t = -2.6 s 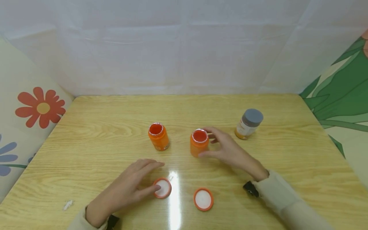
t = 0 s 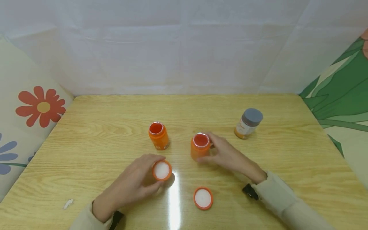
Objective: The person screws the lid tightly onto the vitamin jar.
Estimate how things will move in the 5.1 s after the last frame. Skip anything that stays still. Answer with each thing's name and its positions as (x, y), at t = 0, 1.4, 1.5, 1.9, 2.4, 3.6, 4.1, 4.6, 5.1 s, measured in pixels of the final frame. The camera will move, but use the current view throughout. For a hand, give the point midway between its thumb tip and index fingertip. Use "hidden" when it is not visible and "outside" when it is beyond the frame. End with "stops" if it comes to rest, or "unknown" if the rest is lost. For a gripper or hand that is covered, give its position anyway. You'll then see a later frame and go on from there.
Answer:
orange vitamin jar: (200, 148) (198, 156) (198, 156) (196, 157) (193, 160) (193, 163) stops
orange lid with white liner: (162, 171) (166, 163) (166, 163) (168, 159) (170, 159) (176, 159) stops
left hand: (164, 172) (169, 165) (169, 164) (171, 161) (173, 160) (180, 161) (184, 162) stops
right hand: (198, 149) (197, 158) (197, 157) (195, 160) (191, 164) (188, 168) (186, 167) stops

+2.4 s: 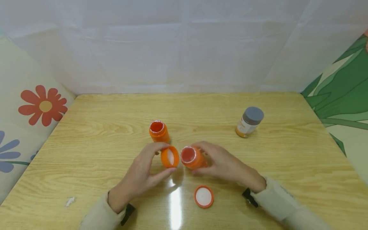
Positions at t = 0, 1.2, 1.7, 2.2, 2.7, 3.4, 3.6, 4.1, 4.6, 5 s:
orange lid with white liner: (170, 157) (177, 158) (177, 158) (179, 159) stops
left hand: (174, 159) (180, 159) (185, 160) (187, 162) (186, 161) (187, 161) (186, 164) (188, 163) (186, 161) (185, 165)

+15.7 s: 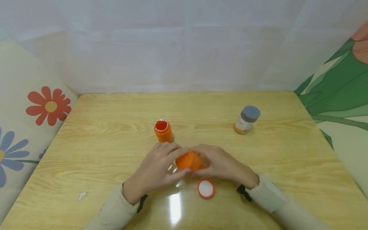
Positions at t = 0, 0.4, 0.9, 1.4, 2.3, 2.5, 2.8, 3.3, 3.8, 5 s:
orange vitamin jar: (197, 162) (195, 163) (196, 164) (198, 160) (204, 142) (205, 139) (207, 134) (209, 125) (211, 122) (211, 122)
orange lid with white liner: (185, 160) (184, 160) (184, 161) (192, 154) (204, 133) (205, 130) (207, 125) (210, 116) (212, 113) (213, 113)
left hand: (192, 162) (193, 161) (191, 163) (191, 158) (190, 160) (191, 160) (192, 161) (194, 164) (195, 166) (197, 170)
right hand: (190, 165) (189, 164) (189, 166) (193, 162) (204, 141) (205, 138) (207, 132) (210, 124) (212, 120) (221, 130)

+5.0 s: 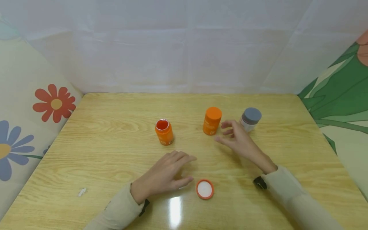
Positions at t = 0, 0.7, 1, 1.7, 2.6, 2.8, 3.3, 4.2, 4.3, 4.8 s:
left hand: (196, 170) (199, 173) (201, 175) (204, 183) (207, 189) (207, 191) (205, 191) stops
right hand: (221, 131) (211, 141) (205, 142) (193, 138) (175, 136) (171, 134) (167, 131) (163, 132) stops

